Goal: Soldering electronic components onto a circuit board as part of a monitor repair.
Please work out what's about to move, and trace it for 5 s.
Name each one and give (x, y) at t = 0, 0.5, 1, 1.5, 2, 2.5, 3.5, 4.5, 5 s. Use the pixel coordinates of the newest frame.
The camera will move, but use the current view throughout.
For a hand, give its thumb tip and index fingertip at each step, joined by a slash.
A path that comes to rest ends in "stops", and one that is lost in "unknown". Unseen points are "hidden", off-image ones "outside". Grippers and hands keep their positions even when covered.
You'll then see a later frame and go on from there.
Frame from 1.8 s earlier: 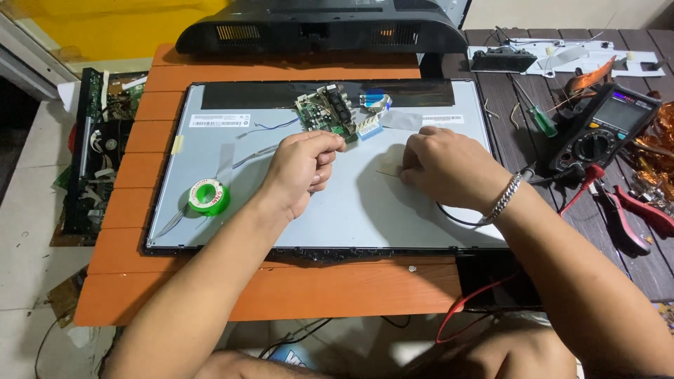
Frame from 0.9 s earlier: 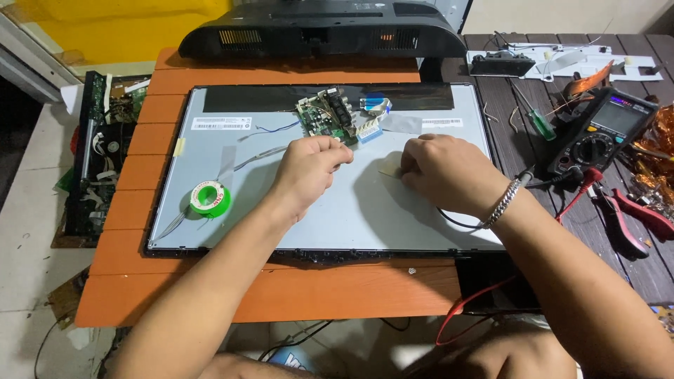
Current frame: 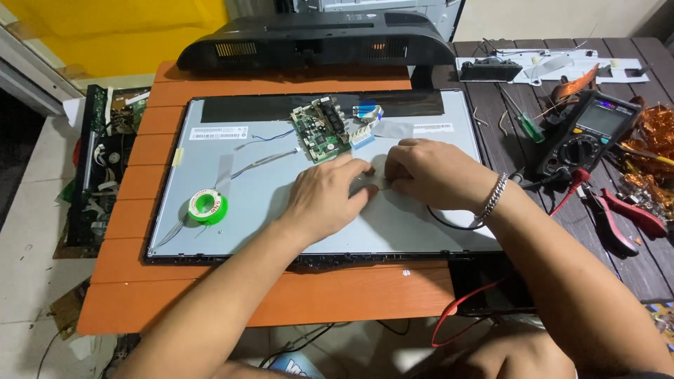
left hand: (362, 189)/(368, 169) (365, 191)/(368, 177) (358, 175)/(359, 177) (338, 178)/(352, 177) (330, 183)/(352, 177) (337, 178)/(352, 178) stops
right hand: (397, 185)/(397, 175) (396, 185)/(395, 174) (407, 165)/(408, 158) (383, 179)/(375, 165) (380, 182)/(371, 172) (398, 169)/(390, 159) (377, 183)/(371, 171) (383, 172)/(387, 156) (378, 181)/(373, 172)

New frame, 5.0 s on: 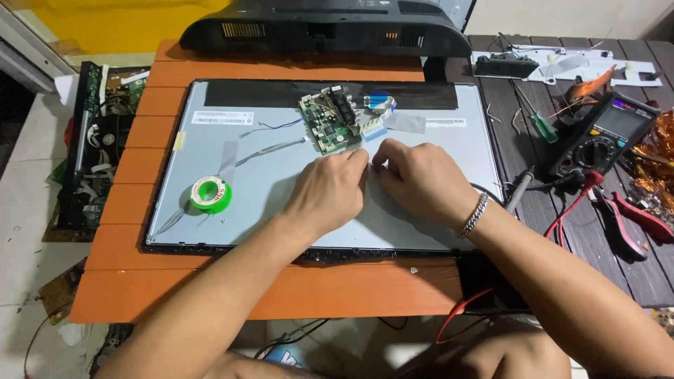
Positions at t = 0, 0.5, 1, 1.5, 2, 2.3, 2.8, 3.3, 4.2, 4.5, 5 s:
strip of grey tape: (405, 123) (405, 123) (405, 123) (405, 123) (405, 123) (405, 123) (405, 123) (402, 119) (405, 141) (410, 135) (406, 147)
left hand: (343, 172)/(360, 174) (351, 168)/(362, 173) (349, 169)/(360, 174) (346, 169)/(358, 174) (353, 169)/(359, 172) (362, 160)/(362, 168) (368, 157)/(372, 154) (363, 147)/(369, 154) (343, 138)/(349, 143) (366, 145)/(368, 151) (378, 149)/(378, 154)
right hand: (388, 173)/(383, 163) (410, 162)/(405, 152) (399, 170)/(392, 157) (401, 167)/(392, 158) (407, 160)/(402, 149) (402, 147)/(398, 132) (388, 146)/(391, 156) (409, 127)/(404, 141) (406, 146)/(406, 127) (407, 135)/(401, 135) (398, 144)/(395, 150)

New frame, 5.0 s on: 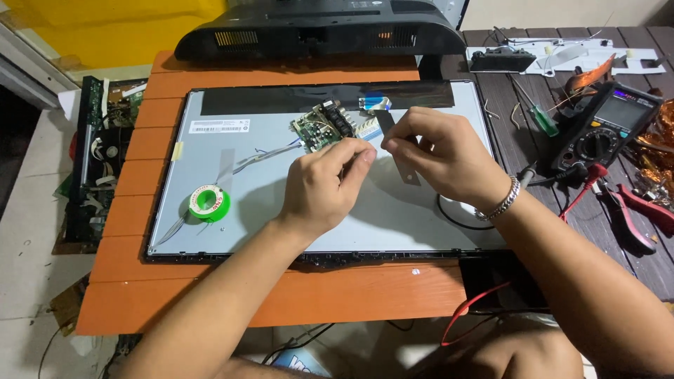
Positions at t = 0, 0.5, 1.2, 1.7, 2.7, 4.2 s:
small green circuit board: (323, 127) (321, 130) (322, 139) stops
strip of grey tape: (398, 147) (387, 125) (401, 163) (392, 161) (404, 145) (400, 124)
left hand: (370, 151)/(371, 156) (363, 154)/(368, 153) (363, 154)/(355, 162) (372, 163)/(370, 167) (368, 167)/(362, 179) (343, 181)/(355, 186)
right hand: (390, 145)/(388, 151) (391, 137)/(393, 148) (384, 140)/(393, 175) (382, 155)/(389, 172) (383, 151)/(388, 161) (400, 164)/(392, 151)

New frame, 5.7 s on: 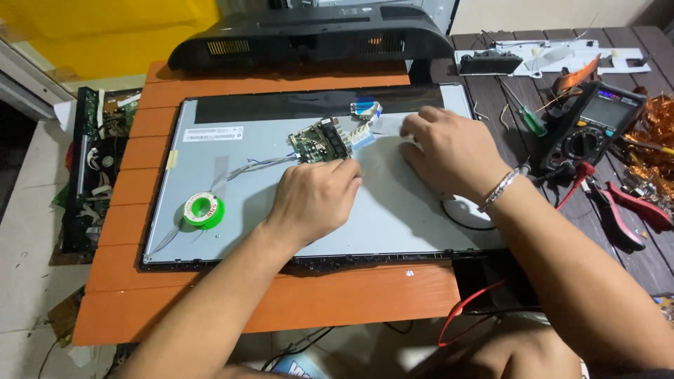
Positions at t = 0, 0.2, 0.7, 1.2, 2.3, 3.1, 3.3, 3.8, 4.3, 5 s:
small green circuit board: (320, 144) (319, 146) (319, 143) (315, 144) (318, 142) (325, 148) (327, 150) (332, 154) stops
strip of grey tape: (392, 125) hidden hidden hidden hidden (427, 169) stops
left hand: (350, 175)/(350, 181) (351, 173)/(353, 178) (344, 162)/(345, 161) (344, 159)/(342, 160) (351, 165)/(347, 168) (339, 150)/(350, 128) (325, 121)/(333, 109) (337, 120)/(340, 106) (334, 96)/(344, 99) (331, 98)/(336, 98)
right hand: (410, 149)/(412, 134) (373, 173)/(370, 162) (370, 151)/(355, 125) (387, 108)/(390, 107) (388, 133)/(370, 116) (365, 106)/(382, 104) (363, 100)/(375, 99) (367, 90)/(375, 96) (360, 115)/(386, 102) (363, 106)/(380, 106)

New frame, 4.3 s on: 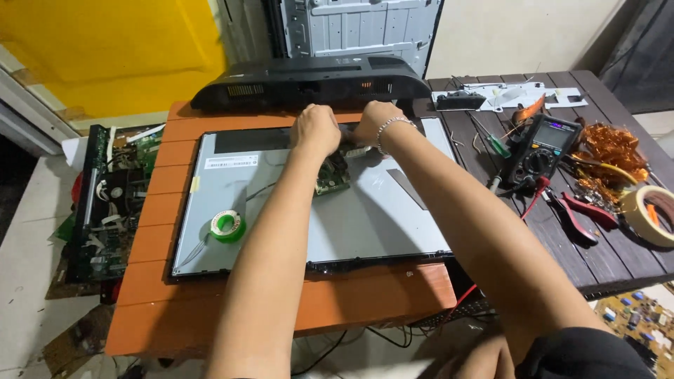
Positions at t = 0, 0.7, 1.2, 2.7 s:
white ribbon cable with blue ends: (358, 151) hidden hidden (397, 171)
left hand: (326, 128)/(335, 131) (324, 130)/(328, 131) (321, 125)/(327, 127) (351, 197)/(347, 189)
right hand: (351, 144)/(371, 134) (353, 136)/(366, 137) (356, 123)/(361, 130) (397, 174)/(401, 154)

